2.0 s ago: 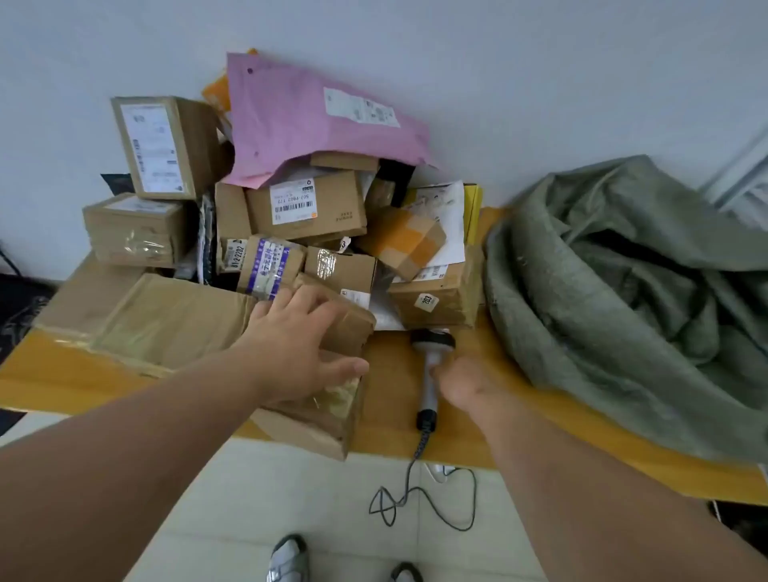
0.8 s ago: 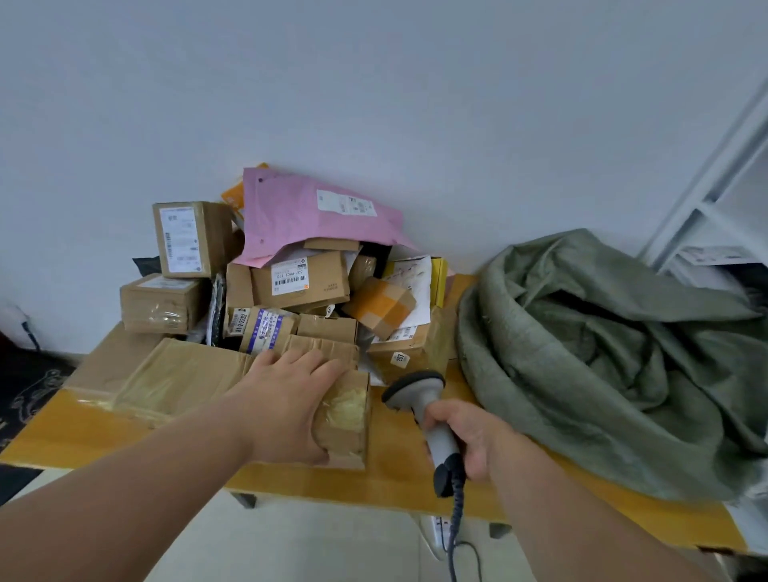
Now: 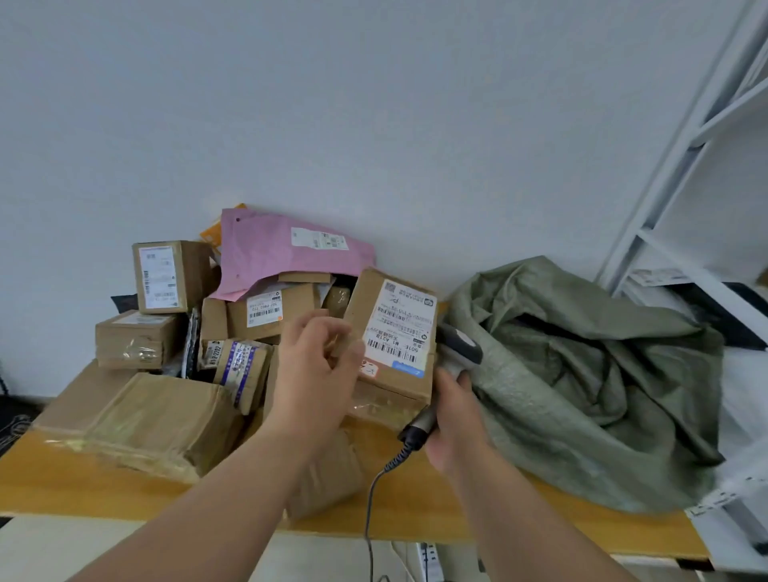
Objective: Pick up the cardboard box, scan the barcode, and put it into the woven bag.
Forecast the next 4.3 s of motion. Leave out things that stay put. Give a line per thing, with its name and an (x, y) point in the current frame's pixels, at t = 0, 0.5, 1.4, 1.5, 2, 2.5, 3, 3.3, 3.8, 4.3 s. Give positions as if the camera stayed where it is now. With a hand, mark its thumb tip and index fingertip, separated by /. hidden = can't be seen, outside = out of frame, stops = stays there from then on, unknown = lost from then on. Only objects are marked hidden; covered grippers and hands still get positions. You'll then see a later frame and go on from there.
gray handheld barcode scanner: (446, 374) (424, 340) (404, 344) (402, 346) (395, 349) (397, 348) (467, 338) (566, 315) (596, 329) (562, 328)
cardboard box with white and blue label: (386, 344) (363, 328) (352, 292) (352, 290) (347, 289) (353, 289) (395, 277) (484, 274) (530, 325) (525, 348)
left hand: (357, 345)/(354, 329) (322, 328)/(329, 324) (327, 315)/(322, 298) (329, 313)/(321, 296) (324, 311)/(311, 294) (332, 314)/(321, 298) (390, 294)/(367, 287) (493, 271)/(448, 281) (519, 325)/(511, 327) (456, 306)/(445, 295)
right hand: (417, 367)/(427, 350) (401, 342)/(410, 327) (395, 335)/(394, 344) (392, 338)/(391, 347) (386, 343)/(384, 352) (387, 344)/(386, 352) (450, 334)/(453, 338) (545, 315)/(551, 309) (577, 323)/(583, 324) (547, 326)/(547, 327)

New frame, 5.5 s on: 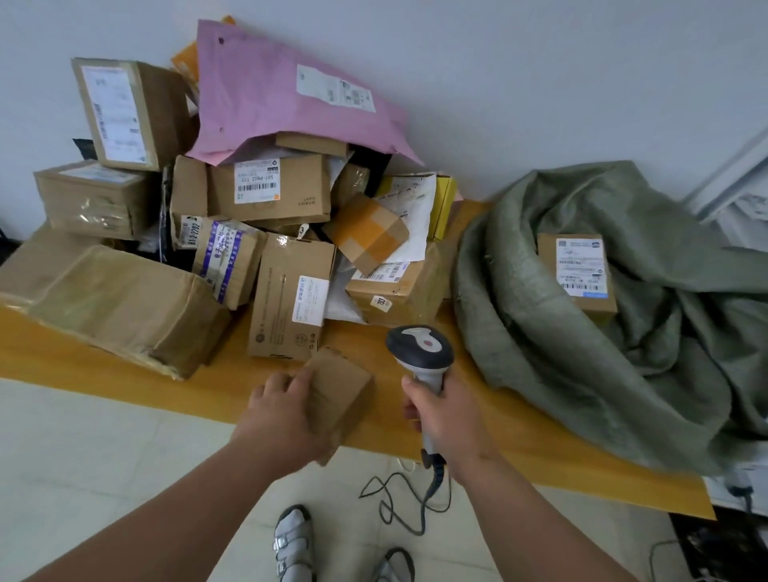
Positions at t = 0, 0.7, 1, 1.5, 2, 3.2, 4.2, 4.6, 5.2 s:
gray handheld barcode scanner: (425, 378) (531, 354) (556, 360) (608, 384) (631, 393) outside (689, 313) (637, 290) (461, 278)
small cardboard box with red-stamped label: (332, 396) (418, 330) (446, 335) (451, 313) (461, 316) (679, 284) (629, 313) stops
left hand: (341, 439)/(310, 354) (389, 374)/(395, 335) (456, 369)/(430, 331) (467, 361)/(428, 313) (483, 363)/(436, 311) (704, 276)/(662, 265) (606, 289)/(597, 275) (540, 250)/(530, 232) (358, 275)/(344, 247)
right hand: (405, 374)/(409, 370) (505, 348)/(510, 332) (530, 356)/(531, 332) (584, 372)/(576, 398) (602, 382)/(604, 423) (756, 305)/(761, 307) (678, 305)/(660, 316) (622, 285)/(613, 285) (438, 271)/(441, 273)

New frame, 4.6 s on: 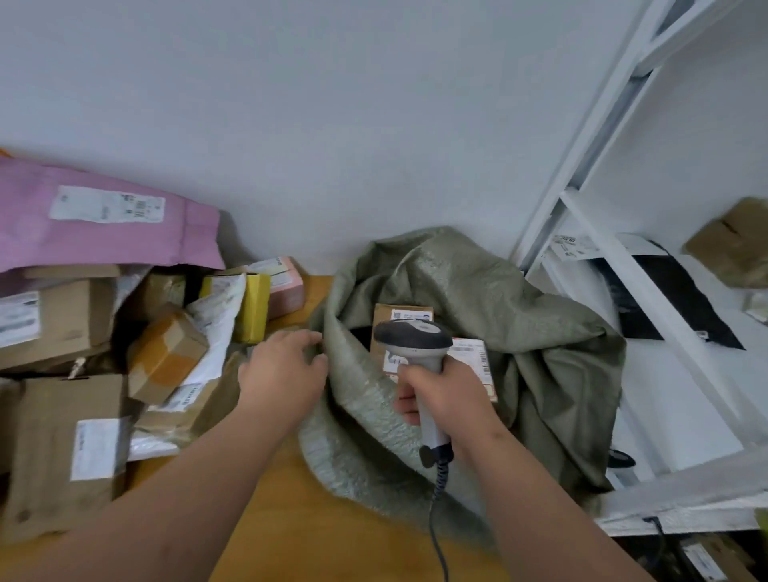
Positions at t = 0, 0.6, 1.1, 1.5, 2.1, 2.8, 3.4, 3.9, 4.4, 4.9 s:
gray handheld barcode scanner: (421, 377) (219, 409) (181, 340) (200, 342) (192, 417) (208, 465) (332, 462) (356, 471) (350, 461) (380, 417)
small cardboard box with orange tape: (166, 353) (166, 353) (156, 353) (170, 351) (117, 387) (187, 403) (262, 386) (282, 400) (289, 392) (315, 354)
left hand: (322, 350)/(320, 328) (106, 425)/(103, 386) (145, 384)/(132, 369) (143, 350)/(145, 372) (18, 424)/(100, 419) (76, 477)/(105, 431) (206, 431)/(202, 389) (226, 424)/(216, 394) (233, 412)/(227, 386) (260, 359)/(255, 344)
right hand: (404, 376)/(401, 375) (189, 407)/(198, 406) (152, 340)/(163, 335) (179, 349)/(181, 332) (154, 415)/(169, 410) (161, 465)/(188, 437) (310, 484)/(312, 499) (341, 502)/(358, 529) (336, 494)/(343, 510) (358, 430)/(360, 436)

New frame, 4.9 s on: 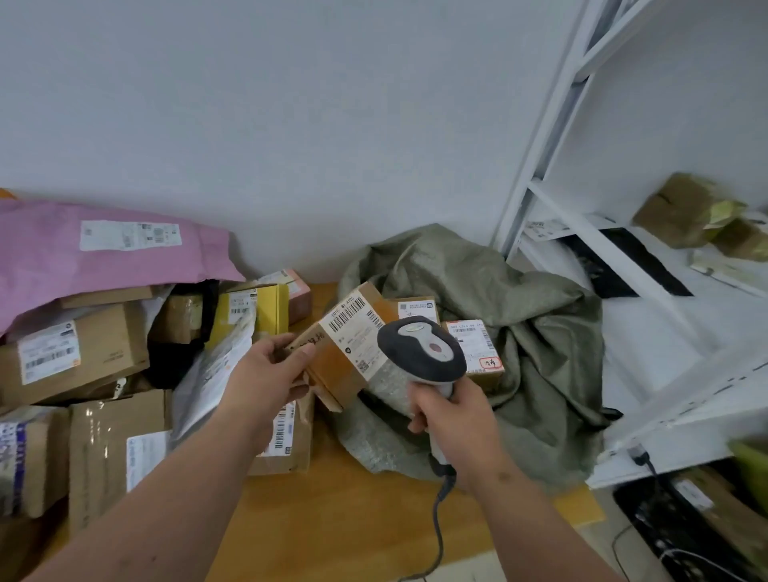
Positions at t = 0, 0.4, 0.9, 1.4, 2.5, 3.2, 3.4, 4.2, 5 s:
gray handheld barcode scanner: (426, 372) (482, 345) (486, 321) (432, 323) (347, 432) (426, 423) (421, 436) (428, 449) (467, 360)
small cardboard box with orange tape: (343, 344) (407, 325) (436, 323) stops
taped cardboard box with small white sticker: (281, 434) (281, 434) (281, 434) (281, 434) (290, 441) (315, 430) (309, 423) (322, 422) (376, 311)
left hand: (310, 345)/(299, 336) (379, 305)/(362, 305) (416, 313)/(401, 304) (331, 312)/(319, 303) (244, 430)/(248, 413) (288, 439)/(270, 425) (300, 435)/(263, 409) (297, 425)/(269, 400) (343, 308)/(315, 297)
right hand: (409, 386)/(412, 390) (465, 333)/(467, 329) (471, 311)/(466, 316) (416, 312)/(412, 323) (325, 427)/(334, 423) (404, 425)/(404, 436) (408, 455)/(412, 468) (421, 474)/(437, 492) (449, 365)/(449, 366)

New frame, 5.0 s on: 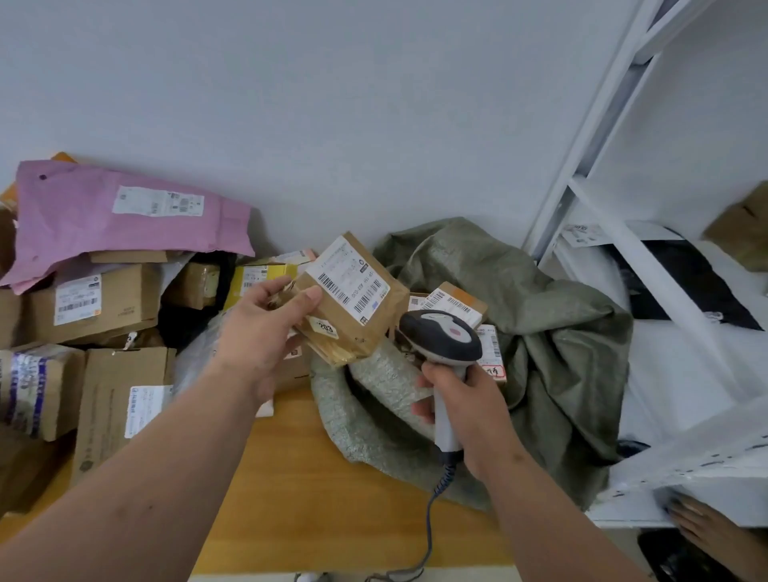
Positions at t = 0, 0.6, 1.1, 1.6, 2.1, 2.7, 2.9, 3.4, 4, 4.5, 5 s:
gray handheld barcode scanner: (443, 362) (463, 297) (481, 257) (462, 269) (449, 278) (470, 150) (485, 81) (466, 214) (326, 331) (241, 357) (134, 385)
taped cardboard box with small white sticker: (347, 298) (398, 291) (395, 301) (370, 274) stops
large taped cardboard box with yellow and white label: (26, 470) (26, 470) (26, 470) (26, 470) (26, 470) (26, 470) (26, 470) (26, 470) (26, 470) (26, 470) outside
green woven bag: (480, 360) (480, 360) (480, 360) (458, 345) (427, 340) (428, 303) (429, 280) (437, 344) (468, 339) stops
left hand: (317, 290)/(297, 277) (398, 270)/(373, 267) (384, 263)/(377, 272) (374, 255)/(355, 267) (344, 228)/(323, 212) (344, 208)/(319, 173) (343, 219)/(317, 168) (307, 297)/(303, 254) (199, 342)/(197, 308) (96, 371)/(91, 340) outside
right hand: (423, 365)/(423, 366) (451, 292)/(450, 296) (466, 244)/(470, 249) (448, 260)/(448, 271) (434, 267)/(443, 278) (458, 146)/(462, 147) (471, 87)/(476, 97) (449, 207)/(449, 221) (309, 320)/(314, 320) (217, 351)/(225, 349) (111, 381)/(121, 382)

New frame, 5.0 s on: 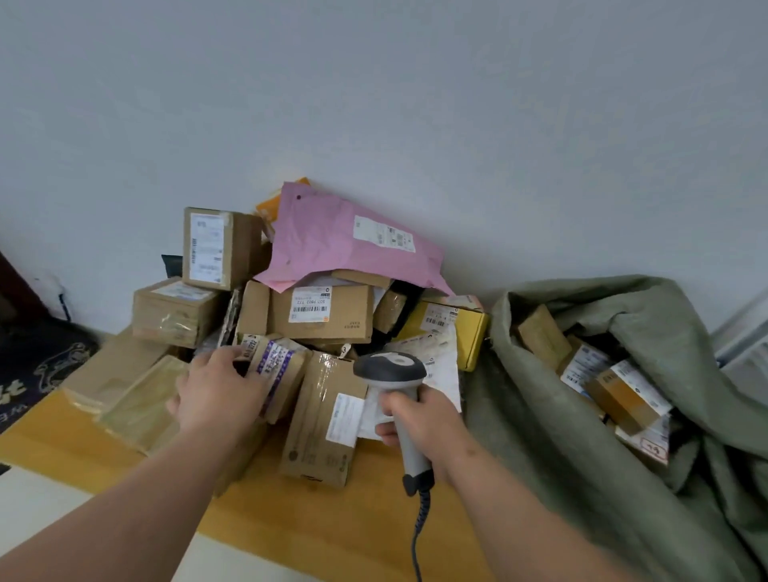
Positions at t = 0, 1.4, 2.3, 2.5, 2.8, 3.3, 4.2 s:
gray handheld barcode scanner: (397, 406) (405, 439) (486, 505) (498, 497) (523, 497) (526, 507) (534, 497)
large taped cardboard box with yellow and white label: (168, 420) (318, 409) (384, 464) (399, 449) (400, 454) (417, 462) (403, 431)
left hand: (253, 376)/(239, 345) (261, 378)/(260, 366) (342, 434)/(328, 447) (341, 477)/(347, 422) (327, 478)/(349, 446) (372, 441)/(373, 442) (405, 502)/(362, 418)
right hand: (382, 397)/(382, 399) (385, 421)/(399, 411) (467, 486)/(474, 477) (477, 481)/(484, 471) (504, 468)/(505, 464) (502, 488)/(508, 477) (510, 470)/(516, 470)

